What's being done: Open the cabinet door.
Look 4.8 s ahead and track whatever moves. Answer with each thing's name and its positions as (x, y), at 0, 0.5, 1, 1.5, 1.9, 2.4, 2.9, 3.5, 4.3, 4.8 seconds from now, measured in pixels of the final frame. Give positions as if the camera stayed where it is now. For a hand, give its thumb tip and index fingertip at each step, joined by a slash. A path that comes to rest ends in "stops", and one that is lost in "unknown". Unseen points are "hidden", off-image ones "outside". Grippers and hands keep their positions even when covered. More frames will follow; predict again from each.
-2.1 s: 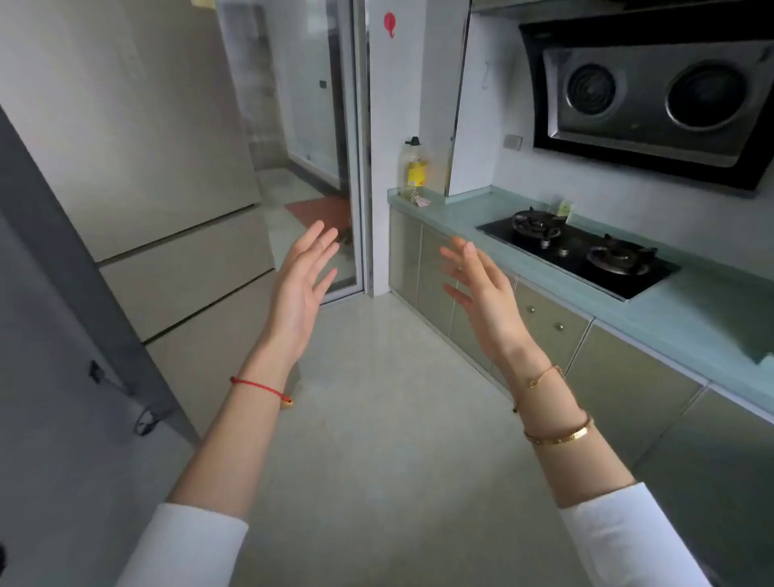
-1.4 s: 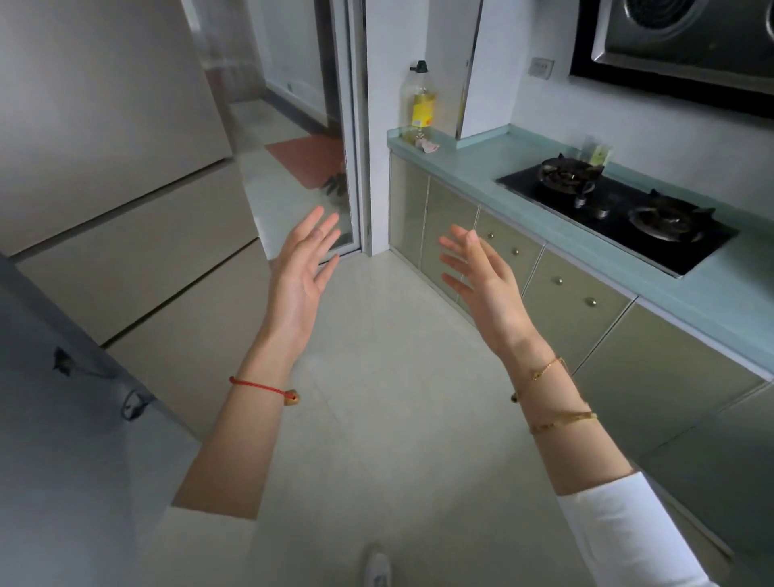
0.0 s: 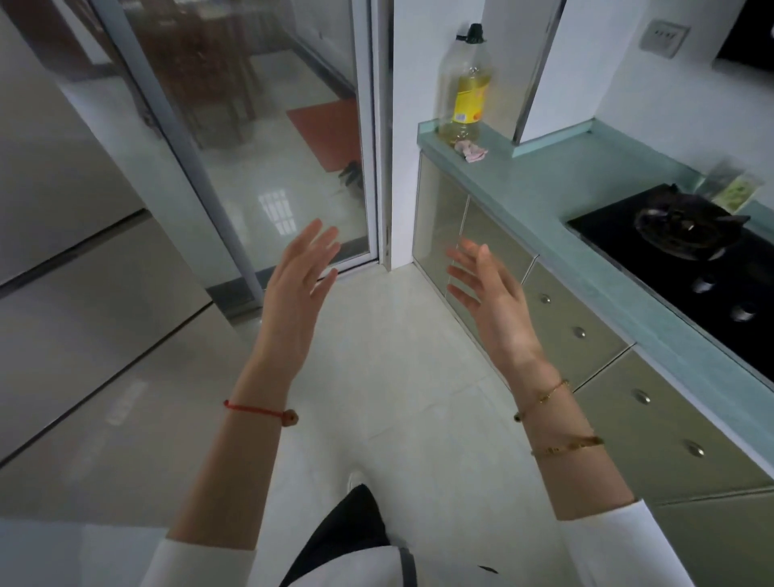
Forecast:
olive cabinet door with silver frame: (438, 224) (438, 224) (438, 224) (438, 224) (438, 224) (438, 224) (438, 224) (438, 224) (426, 227) (410, 225)
left hand: (312, 252)/(322, 224) (339, 148)/(347, 133) (350, 114)/(360, 105) (374, 73)/(383, 68) (406, 68)/(415, 64) (421, 80)/(432, 80) (431, 163)/(441, 159) (453, 190)/(458, 182) (428, 199)/(438, 187) (404, 202)/(408, 185)
right hand: (482, 248)/(457, 242) (449, 150)/(433, 150) (437, 111)/(427, 114) (445, 76)/(437, 81) (460, 81)/(456, 84) (461, 100)/(459, 100) (456, 175)/(456, 171) (460, 203)/(463, 195) (445, 199)/(446, 190) (413, 198)/(415, 189)

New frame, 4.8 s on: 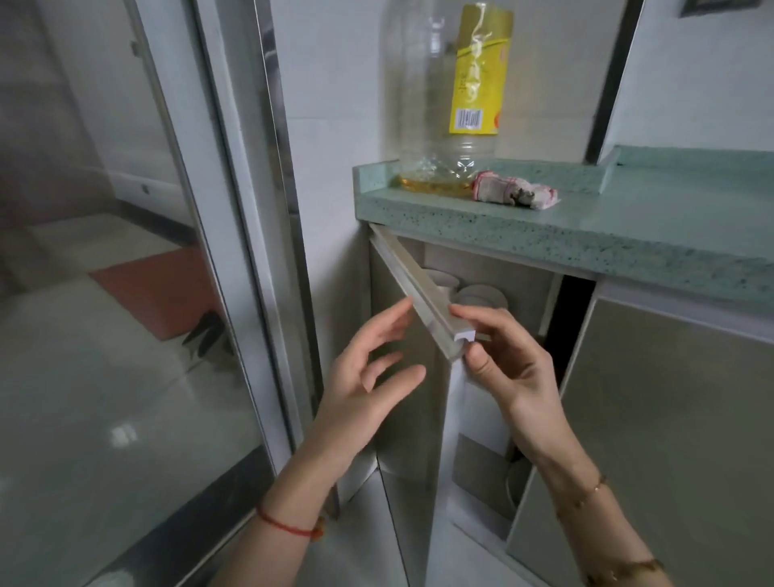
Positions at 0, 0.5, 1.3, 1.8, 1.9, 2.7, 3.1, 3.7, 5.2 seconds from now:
olive cabinet door with silver frame: (414, 424) (351, 418) (328, 382) (341, 464) stops
olive cabinet door with silver frame: (665, 450) (665, 450) (665, 450) (665, 450) (665, 450) (665, 450) (682, 509) outside outside
left hand: (423, 368)/(411, 304) (280, 409)/(259, 377) (188, 374)/(167, 342) (234, 388)/(208, 364) (290, 383)/(275, 357) (605, 322)/(588, 290) (588, 319)/(604, 301) (673, 519)/(713, 473) unknown
right hand: (462, 343)/(451, 310) (260, 352)/(271, 318) (168, 310)/(180, 278) (302, 331)/(308, 297) (339, 336)/(345, 302) (623, 323)/(647, 289) (604, 315)/(628, 279) (712, 439)/(761, 455) unknown

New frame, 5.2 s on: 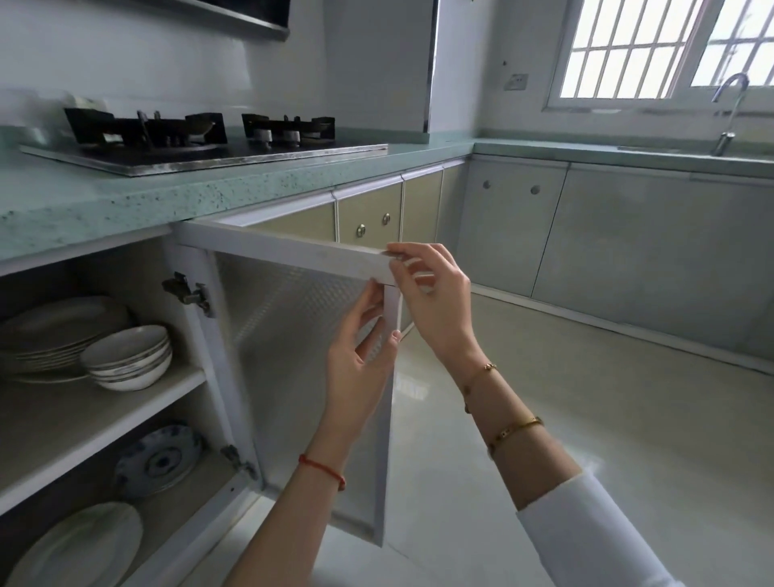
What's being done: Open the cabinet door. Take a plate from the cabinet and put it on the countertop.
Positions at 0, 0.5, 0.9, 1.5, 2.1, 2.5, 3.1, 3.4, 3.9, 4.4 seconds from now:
olive cabinet door with silver frame: (308, 381) (273, 400) (358, 431) stops
white plate with green leaf pattern: (76, 552) (76, 552) (76, 552) (76, 552) (76, 552) (76, 552) (84, 563) (84, 563) (88, 570) (81, 574)
left hand: (396, 330)/(373, 286) (307, 363)/(284, 315) (145, 429)/(126, 390) outside outside outside outside outside outside outside
right hand: (396, 264)/(393, 250) (358, 267)/(354, 247) (216, 347)/(212, 325) (121, 432)/(114, 420) (107, 499)/(104, 498) (126, 507)/(120, 508) (136, 520)/(133, 516) (139, 519)/(130, 517) (150, 519)/(144, 518) (152, 510)/(149, 503)

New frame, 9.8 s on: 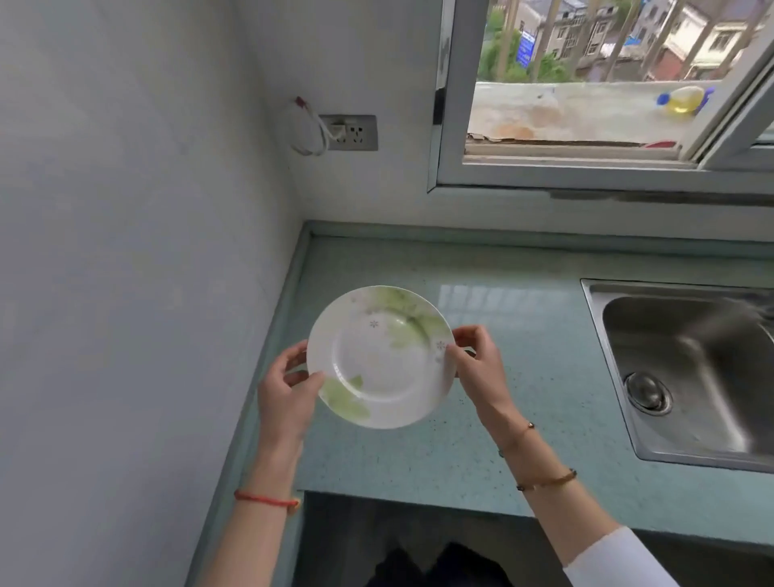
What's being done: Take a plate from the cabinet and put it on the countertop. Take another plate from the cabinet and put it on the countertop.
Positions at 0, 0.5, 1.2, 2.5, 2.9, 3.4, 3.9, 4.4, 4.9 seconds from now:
white plate with green leaf pattern: (382, 357) (378, 281) (370, 286) (367, 290) (367, 290) (367, 290) (367, 290) hidden hidden
left hand: (323, 376)/(311, 344) (338, 298)/(329, 272) (334, 301)/(330, 277) (339, 289)/(329, 272) (351, 319)/(338, 299) (409, 548)/(378, 528) unknown
right hand: (447, 344)/(448, 338) (426, 268)/(428, 267) (413, 280)/(412, 276) (418, 279)/(418, 274) (424, 298)/(421, 290) (465, 450)/(448, 432) outside unknown

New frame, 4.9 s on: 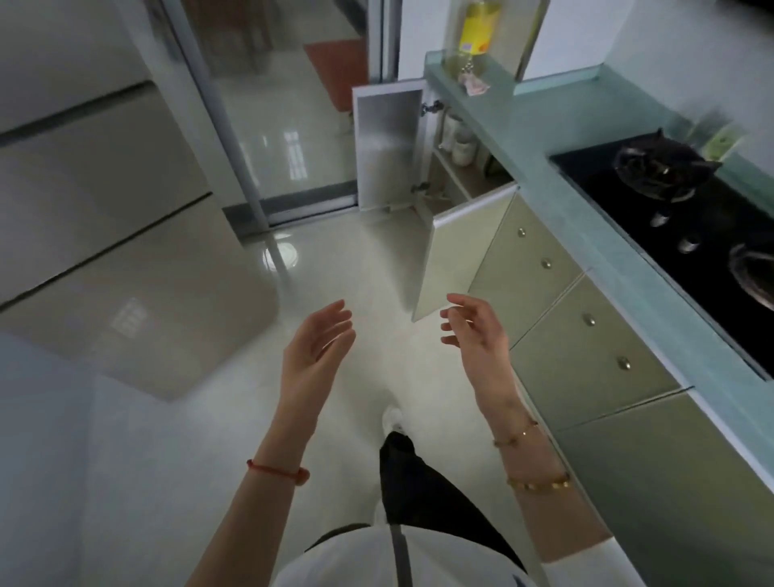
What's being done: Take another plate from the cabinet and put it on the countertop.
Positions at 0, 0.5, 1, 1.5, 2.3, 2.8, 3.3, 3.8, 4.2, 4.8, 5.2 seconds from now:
left hand: (353, 334)/(347, 306) (287, 177)/(279, 159) (284, 108)/(278, 91) (314, 53)/(319, 40) (410, 46)/(417, 44) (435, 89)/(443, 88) (441, 174)/(447, 173) (452, 214)/(457, 213) (460, 226)/(465, 226) (458, 230)/(465, 229) (450, 223)/(453, 222)
right hand: (453, 316)/(448, 300) (366, 171)/(361, 163) (357, 115)/(354, 110) (367, 69)/(368, 65) (444, 79)/(447, 79) (453, 124)/(457, 125) (458, 202)/(460, 201) (468, 242)/(472, 243) (475, 249)/(480, 251) (473, 253)/(478, 254) (468, 248)/(473, 251)

